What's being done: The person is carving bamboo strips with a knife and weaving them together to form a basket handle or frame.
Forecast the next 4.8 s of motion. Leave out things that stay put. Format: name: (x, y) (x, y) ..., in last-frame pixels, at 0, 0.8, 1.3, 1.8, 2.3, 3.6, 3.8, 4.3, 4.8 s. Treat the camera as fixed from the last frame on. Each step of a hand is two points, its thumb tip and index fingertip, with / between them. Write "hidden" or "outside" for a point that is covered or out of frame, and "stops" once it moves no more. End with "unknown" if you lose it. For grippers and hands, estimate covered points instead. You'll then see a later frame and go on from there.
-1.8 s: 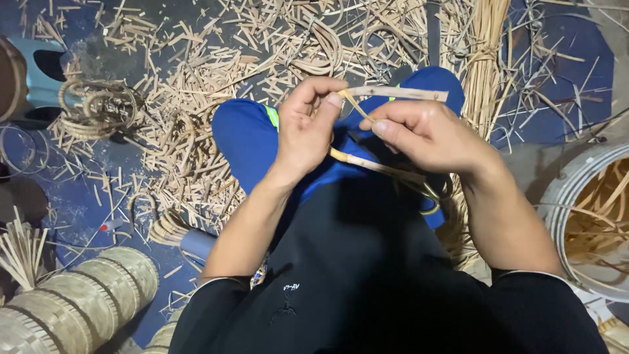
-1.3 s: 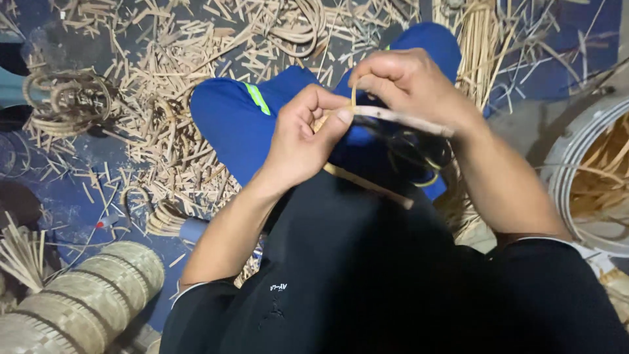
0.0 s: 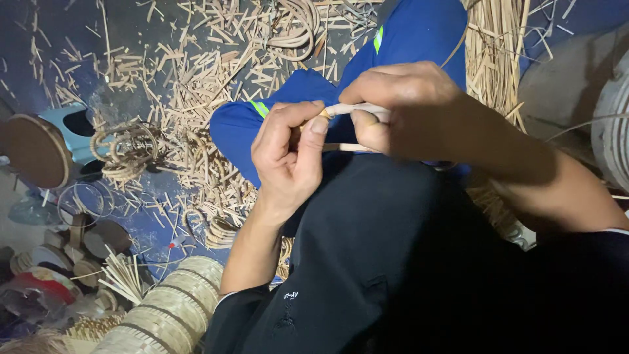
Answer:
U-shaped bamboo handle: (319, 120) (297, 84) (318, 70) (331, 99) (325, 90) (322, 104) (317, 102) (290, 109) (202, 156)
thin yellow binding strip: (339, 114) (349, 91) (330, 69) (341, 88) (337, 88) (339, 81) (332, 69) (357, 66) (357, 23)
left hand: (320, 117)/(317, 107) (290, 68)/(291, 65) (313, 60)/(316, 53) (333, 95)/(336, 88) (318, 85)/(324, 74) (318, 105)/(328, 97) (329, 103)/(323, 95) (307, 130)/(304, 125) (208, 173)/(201, 164)
right hand: (360, 114)/(349, 108) (373, 49)/(360, 32) (335, 63)/(327, 60) (348, 84)/(345, 75) (350, 98)/(346, 104) (353, 68)/(352, 66) (361, 48)/(354, 39) (327, 114)/(340, 66) outside

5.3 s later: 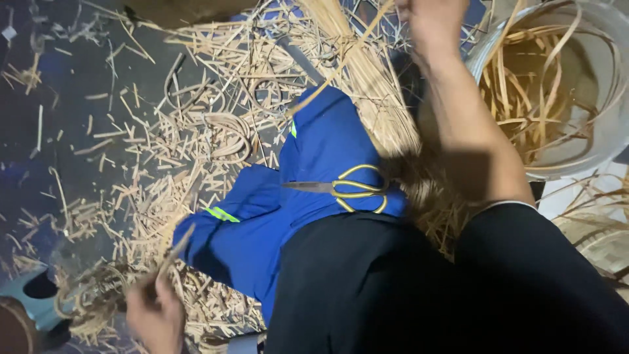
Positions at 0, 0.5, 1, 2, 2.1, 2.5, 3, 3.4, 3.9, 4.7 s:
U-shaped bamboo handle: (169, 261) (298, 159) (297, 169) (305, 173) (306, 173) stops
thin yellow binding strip: (297, 143) (318, 171) (320, 171) (308, 155) (307, 155) (308, 151) (308, 153) (309, 152) (303, 151) (331, 160)
left hand: (167, 270)/(159, 269) (302, 160)/(299, 155) (300, 173)/(298, 163) (307, 175)/(304, 169) (309, 176)/(305, 169) (312, 175)/(308, 170) (310, 174)/(308, 167) stops

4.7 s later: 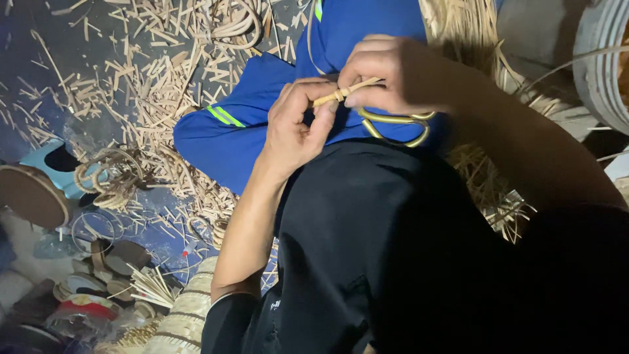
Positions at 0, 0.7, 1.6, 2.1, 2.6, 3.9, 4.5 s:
U-shaped bamboo handle: (327, 98) (331, 103) (339, 112) (337, 115) (333, 120) (314, 116) (307, 115)
thin yellow binding strip: (359, 86) (361, 91) (341, 93) (333, 123) (342, 84) (338, 103) (328, 96)
left hand: (333, 104)/(332, 91) (335, 107)/(334, 96) (343, 117)/(343, 104) (349, 120)/(349, 104) (342, 127)/(335, 109) (326, 117)/(321, 97) (315, 121)/(305, 98)
right hand: (350, 104)/(348, 89) (379, 86)/(372, 82) (371, 94)/(368, 86) (361, 113)/(363, 105) (352, 115)/(360, 110) (337, 114)/(336, 104) (337, 125)/(327, 112)

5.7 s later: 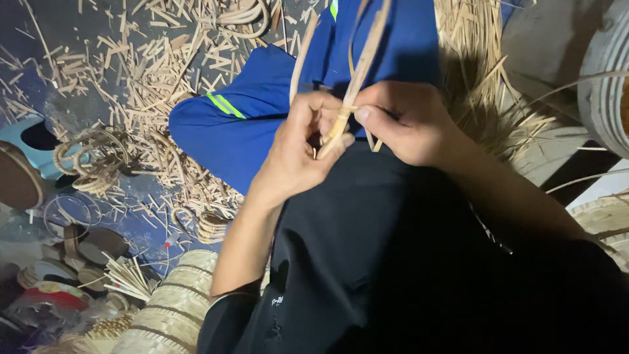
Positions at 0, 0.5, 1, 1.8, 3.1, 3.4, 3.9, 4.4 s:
U-shaped bamboo handle: (339, 123) (341, 133) (331, 126) (315, 117) (327, 120) (346, 112) (276, 100) (225, 120)
thin yellow binding strip: (366, 123) (369, 142) (366, 130) (379, 83) (340, 82) (331, 83) (329, 32) (258, 65)
left hand: (348, 135)/(333, 103) (356, 158)/(336, 121) (342, 136)/(331, 109) (313, 121)/(321, 104) (337, 128)/(327, 120) (340, 130)/(328, 102) (276, 120)/(264, 100) (248, 133)/(230, 117)
right hand: (363, 113)/(358, 111) (364, 127)/(358, 122) (360, 118)/(352, 117) (343, 118)/(348, 118) (354, 130)/(361, 69) (362, 110)/(360, 85) unknown

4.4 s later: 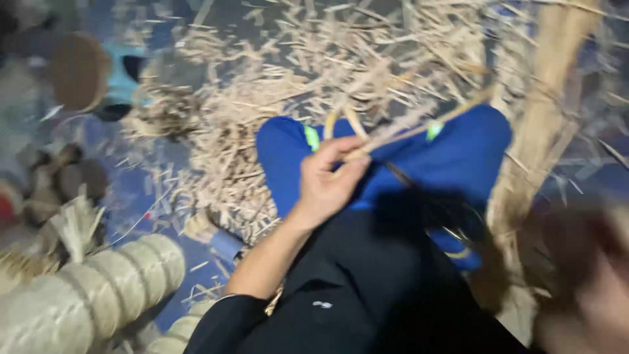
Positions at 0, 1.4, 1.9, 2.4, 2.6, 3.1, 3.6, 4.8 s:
U-shaped bamboo handle: (359, 146) (399, 157) (384, 163) (400, 162) (410, 168) (412, 170) (402, 155) (398, 139)
thin yellow binding strip: (413, 128) (413, 142) (403, 154) (484, 212) (433, 194) (381, 208) (336, 195) (359, 151)
left hand: (366, 163)/(364, 146) (408, 163)/(406, 151) (403, 168)/(399, 152) (408, 173)/(408, 164) (398, 174)/(399, 173) (405, 177)/(407, 170) (402, 163)/(398, 155) (402, 157)/(397, 147)
right hand: (486, 221)/(495, 164) (419, 167)/(430, 162) (417, 174)/(424, 170) (432, 166)/(433, 167) (428, 170)/(436, 170) (429, 165)/(434, 167) (406, 187)/(421, 191) (413, 151)/(408, 133)

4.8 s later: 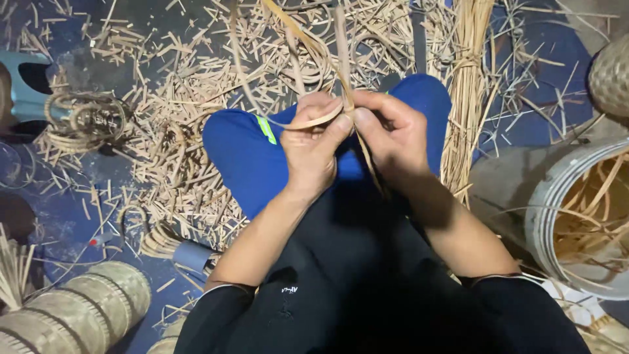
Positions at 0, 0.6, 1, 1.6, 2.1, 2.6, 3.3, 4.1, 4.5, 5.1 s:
U-shaped bamboo handle: (342, 106) (340, 156) (339, 180) (340, 188) (342, 198) (346, 104) (338, 94) (323, 87) (340, 101) (351, 191)
thin yellow binding strip: (305, 124) (246, 152) (238, 117) (225, 147) (223, 184) (230, 130) (314, 163) (315, 147) (299, 153) (300, 217)
left hand: (349, 124)/(343, 114) (299, 137)/(304, 126) (312, 162)/(324, 150) (311, 178)/(321, 174) (319, 195)/(337, 192) (298, 127)/(304, 115) (301, 119)/(304, 107) (299, 113)/(305, 97) (303, 124)/(311, 114) (312, 198)/(321, 197)
right hand: (359, 116)/(351, 99) (361, 155)/(353, 152) (327, 172)/(327, 180) (336, 175)/(340, 173) (362, 199)/(374, 195) (339, 178)/(340, 158) (372, 193)/(372, 188) (321, 170)/(327, 164) (342, 142)/(350, 131) (398, 208)/(415, 209)

